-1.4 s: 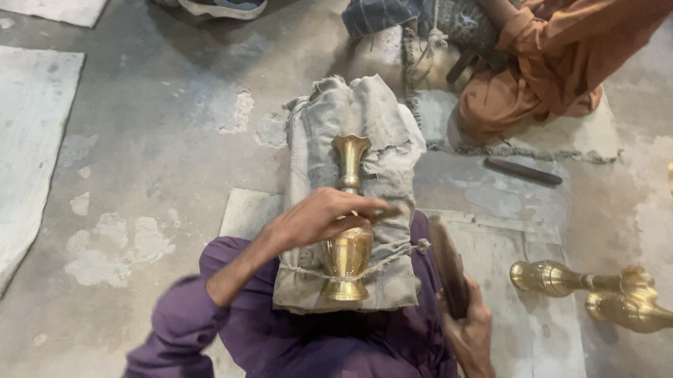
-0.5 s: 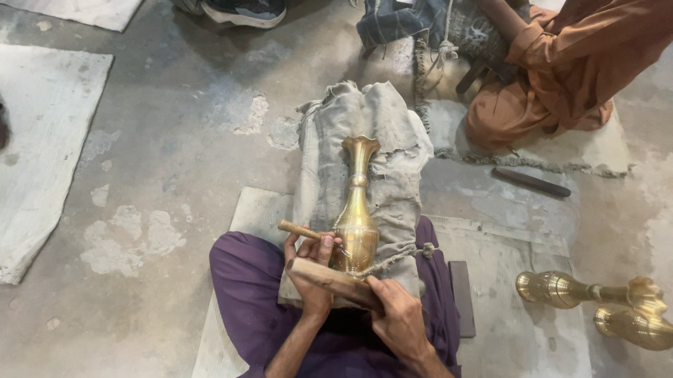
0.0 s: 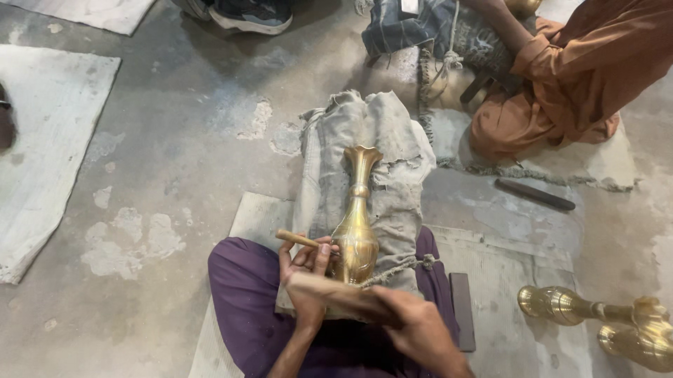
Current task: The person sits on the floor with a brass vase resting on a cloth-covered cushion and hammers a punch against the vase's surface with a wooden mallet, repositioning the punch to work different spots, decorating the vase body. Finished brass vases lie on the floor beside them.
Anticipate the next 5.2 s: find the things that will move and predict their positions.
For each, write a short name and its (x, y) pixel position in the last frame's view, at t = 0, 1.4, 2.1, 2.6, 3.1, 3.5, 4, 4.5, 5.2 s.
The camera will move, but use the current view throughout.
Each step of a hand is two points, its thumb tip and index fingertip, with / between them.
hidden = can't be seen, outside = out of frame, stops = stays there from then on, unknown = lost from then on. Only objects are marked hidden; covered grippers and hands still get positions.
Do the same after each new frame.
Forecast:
wooden mallet stick: (345, 298) (423, 195) (434, 201) (443, 210) (457, 224) (458, 233) (481, 238) (479, 216) (453, 184)
small metal punch: (305, 240) (332, 231) (335, 235) hidden hidden hidden hidden (343, 226) (342, 214)
left hand: (324, 249)/(304, 233) (347, 235)/(336, 229) (348, 238)/(334, 226) (348, 239)/(334, 224) (347, 246)/(334, 235) (348, 250)/(334, 241) (347, 254)/(338, 241) (354, 234)/(332, 213) (358, 230)/(343, 207)
right hand: (383, 319)/(376, 287) (422, 201)/(381, 183) (421, 211)/(372, 185) (434, 220)/(381, 195) (456, 235)/(399, 207) (458, 242)/(411, 214) (467, 241)/(424, 221) (488, 217)/(461, 199) (461, 192)/(434, 167)

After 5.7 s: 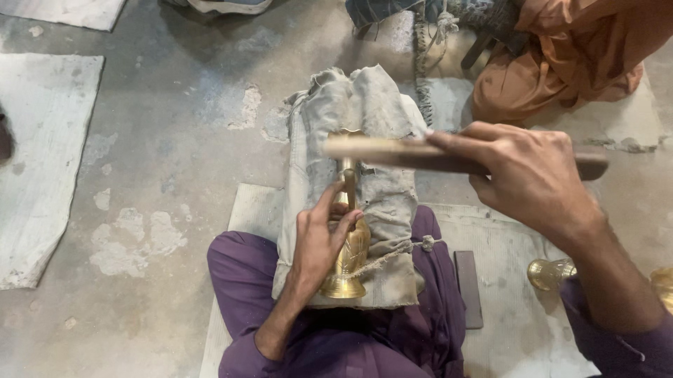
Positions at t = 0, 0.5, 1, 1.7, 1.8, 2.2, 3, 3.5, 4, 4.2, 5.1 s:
wooden mallet stick: (463, 158) (463, 163) (467, 176) (476, 225) (454, 234) (449, 246) (461, 244) (475, 248) (475, 227) (482, 227) (440, 150)
small metal punch: (350, 192) (363, 187) (379, 194) (393, 206) (393, 209) (391, 195) (398, 221) (395, 214) (397, 213) (394, 209) (362, 185)
left hand: (360, 211)/(347, 180) (366, 211)/(359, 180) (371, 215)/(378, 180) (374, 225)/(394, 197) (374, 227)/(395, 200) (377, 218)/(394, 190) (374, 230)/(402, 213) (377, 229)/(401, 206) (377, 228)/(401, 203) (374, 224)/(396, 200) (365, 211)/(358, 177)
right hand: (478, 171)/(438, 138) (478, 184)/(455, 138) (470, 211)/(471, 158) (465, 262)/(485, 218) (460, 277)/(467, 231) (452, 290)/(462, 243) (451, 283)/(471, 243) (453, 276)/(474, 247) (458, 265)/(482, 228) (462, 261)/(485, 225) (467, 181)/(443, 131)

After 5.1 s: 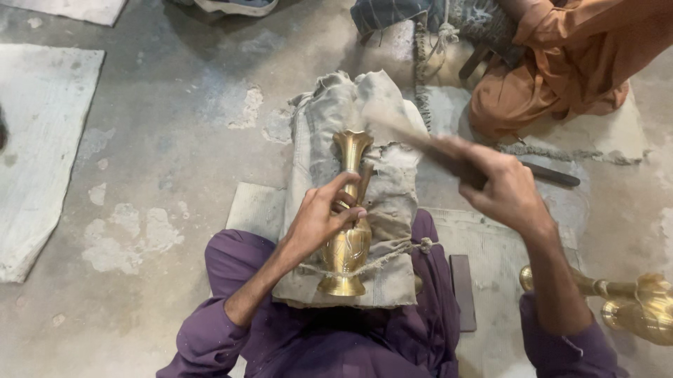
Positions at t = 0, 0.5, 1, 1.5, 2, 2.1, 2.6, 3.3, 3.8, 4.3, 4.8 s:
wooden mallet stick: (440, 154) (433, 141) (455, 171) (481, 226) (480, 234) (451, 236) (464, 241) (456, 245) (463, 246) (369, 263) (443, 233)
small metal punch: (363, 187) (357, 185) (384, 196) (394, 212) (394, 214) (395, 214) (392, 217) (374, 188) (294, 226) (318, 264) (319, 202)
left hand: (365, 212)/(359, 179) (361, 212)/(353, 179) (371, 218)/(387, 187) (374, 227)/(398, 201) (372, 227)/(399, 204) (372, 229)/(398, 206) (369, 231)/(397, 208) (363, 212)/(381, 185) (309, 246)/(301, 221) (318, 285)/(321, 256) (327, 222)/(322, 193)
right hand: (465, 185)/(443, 136) (455, 179)/(435, 121) (454, 217)/(467, 164) (458, 261)/(471, 232) (454, 268)/(469, 233) (462, 274)/(474, 239) (467, 274)/(481, 240) (455, 276)/(466, 242) (399, 270)/(411, 264) (369, 283)/(383, 272) (399, 269)/(405, 259)

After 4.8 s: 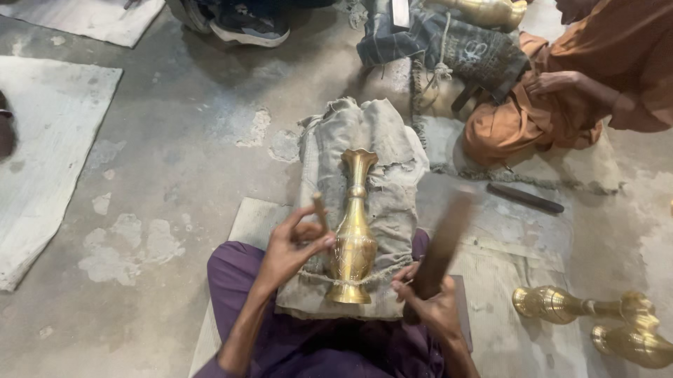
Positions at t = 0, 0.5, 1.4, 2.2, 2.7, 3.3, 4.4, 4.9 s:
wooden mallet stick: (440, 252) (442, 227) (449, 213) (450, 186) (440, 175) (443, 184) (445, 199) (437, 198)
small metal punch: (322, 218) (368, 207) (377, 212) (370, 206) (365, 205) (362, 203) (361, 213) (359, 215)
left hand: (329, 238)/(324, 210) (362, 228)/(368, 194) (366, 232)/(380, 200) (364, 227)/(369, 196) (363, 227)/(365, 195) (361, 227)/(360, 195) (360, 233)/(359, 203) (361, 236)/(358, 208)
right hand: (398, 287)/(403, 277) (433, 268)/(441, 243) (475, 250)/(466, 201) (479, 220)/(464, 166) (466, 218)/(453, 162) (470, 206)/(445, 160) (455, 208)/(427, 174) (454, 208)/(426, 174)

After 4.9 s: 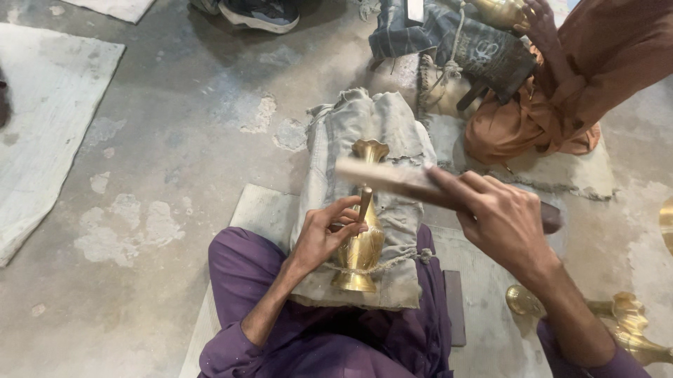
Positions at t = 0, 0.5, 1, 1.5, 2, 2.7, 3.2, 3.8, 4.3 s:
wooden mallet stick: (444, 193) (431, 186) (418, 175) (412, 169) (416, 187) (420, 194) (432, 225) (462, 244) (464, 207)
small metal punch: (364, 207) (365, 208) (364, 209) (362, 210) (363, 212) (369, 218) (366, 230) (378, 198) (389, 203)
left hand: (365, 228)/(363, 200) (363, 229)/(365, 200) (363, 229)/(362, 201) (361, 232)/(361, 202) (361, 233)/(363, 203) (361, 236)/(366, 208) (360, 242)/(367, 220) (374, 221)/(377, 188) (377, 223)/(391, 194)
right hand: (459, 204)/(434, 169) (460, 211)/(442, 166) (450, 214)/(441, 159) (448, 216)/(435, 160) (445, 210)/(428, 182) (446, 222)/(433, 180) (450, 235)/(430, 203) (404, 271)/(412, 265) (454, 246)/(474, 207)

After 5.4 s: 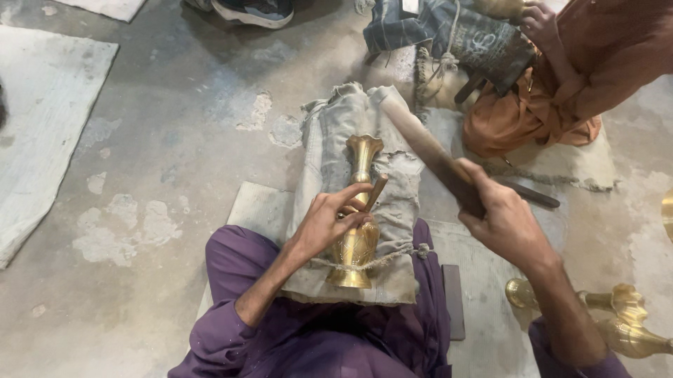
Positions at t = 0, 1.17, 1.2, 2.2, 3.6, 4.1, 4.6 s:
wooden mallet stick: (440, 165) (432, 167) (434, 157) (427, 164) (413, 192) (416, 202) (448, 229)
small metal punch: (373, 195) (368, 201) (368, 201) (369, 203) (369, 216) (363, 207) (377, 192)
left hand: (369, 216)/(374, 187) (367, 222)/(367, 191) (368, 222)/(367, 191) (367, 224)/(368, 195) (364, 235)/(370, 204) (359, 223)/(369, 199) (370, 217)/(376, 182)
right hand: (462, 214)/(462, 157) (464, 211)/(456, 159) (462, 210)/(461, 155) (449, 212)/(445, 165) (446, 216)/(440, 182) (447, 239)/(445, 205) (397, 266)/(408, 258)

